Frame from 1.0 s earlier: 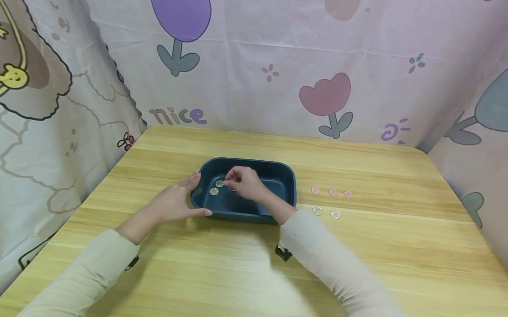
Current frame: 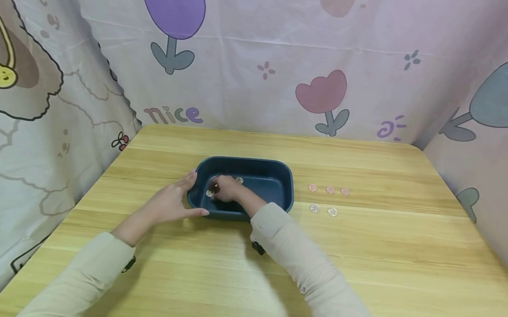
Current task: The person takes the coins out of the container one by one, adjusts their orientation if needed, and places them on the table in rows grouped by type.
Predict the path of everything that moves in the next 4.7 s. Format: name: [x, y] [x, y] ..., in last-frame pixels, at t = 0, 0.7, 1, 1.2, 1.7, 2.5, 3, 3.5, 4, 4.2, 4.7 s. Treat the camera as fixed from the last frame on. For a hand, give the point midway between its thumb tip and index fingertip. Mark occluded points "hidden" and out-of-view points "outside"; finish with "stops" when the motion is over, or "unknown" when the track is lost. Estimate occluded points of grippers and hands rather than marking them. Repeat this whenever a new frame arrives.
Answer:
silver coin: [210, 193] [210, 201] [212, 203] [215, 204] [233, 195] [272, 185] [312, 191] [344, 206] [351, 214] stops
right hand: [204, 196] [203, 202] [205, 203] [209, 204] [229, 194] [272, 185] [313, 193] [345, 209] [352, 218] [353, 219] [351, 202]

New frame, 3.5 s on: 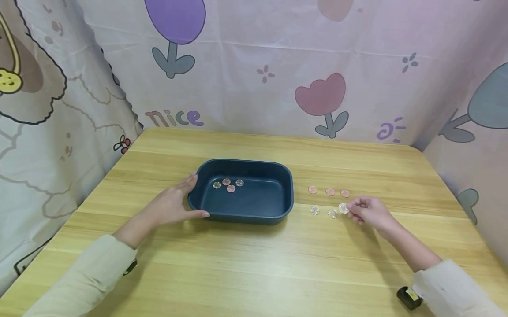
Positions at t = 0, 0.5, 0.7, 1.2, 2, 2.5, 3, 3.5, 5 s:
silver coin: [344, 208] [351, 215] stops
copper coin: [231, 188] [231, 188] [231, 188] [231, 188] [231, 188] [231, 188] [231, 188] [230, 188] [253, 188]
right hand: [345, 211] [352, 220] [353, 220] [351, 203] [291, 181] [250, 174] [222, 173] [223, 187] [250, 188]

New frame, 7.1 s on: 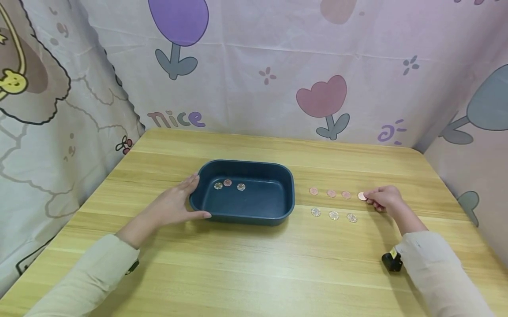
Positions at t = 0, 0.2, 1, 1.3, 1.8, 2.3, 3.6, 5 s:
silver coin: [241, 187] [241, 187] [241, 187] [241, 187] [241, 187] [241, 187] [242, 193] [294, 190]
right hand: [362, 199] [362, 200] [340, 177] [314, 173] [271, 171] [239, 173] [236, 195] [293, 190]

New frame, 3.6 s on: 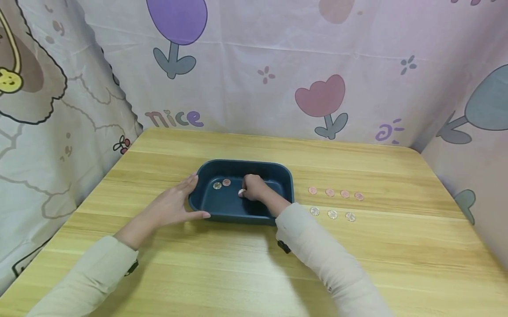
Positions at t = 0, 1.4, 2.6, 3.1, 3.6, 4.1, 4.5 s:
silver coin: [241, 193] [294, 189] [344, 204] [365, 215] [367, 219] stops
right hand: [235, 194] [292, 189] [346, 207] [367, 219] [371, 225] [354, 202] [311, 192]

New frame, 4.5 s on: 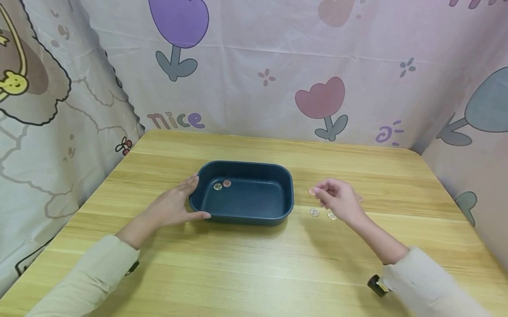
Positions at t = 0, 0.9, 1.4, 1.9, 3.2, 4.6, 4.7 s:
copper coin: [227, 183] [227, 183] [227, 183] [226, 184] [233, 200] [292, 183] [300, 183]
right hand: [310, 193] [233, 178] [219, 179] [219, 187] [230, 198] [293, 184] [301, 184]

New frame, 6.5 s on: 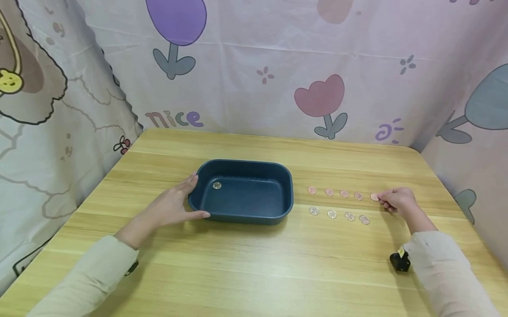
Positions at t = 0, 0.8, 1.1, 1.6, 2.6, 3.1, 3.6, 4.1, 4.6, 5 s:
silver coin: [217, 185] [217, 185] [217, 185] [217, 185] [217, 185] [217, 185] [218, 188] [220, 191] [222, 195] [231, 193]
right hand: [376, 200] [361, 176] [334, 172] [287, 174] [208, 174] [205, 179] [208, 191] [214, 190] [218, 196] [229, 193]

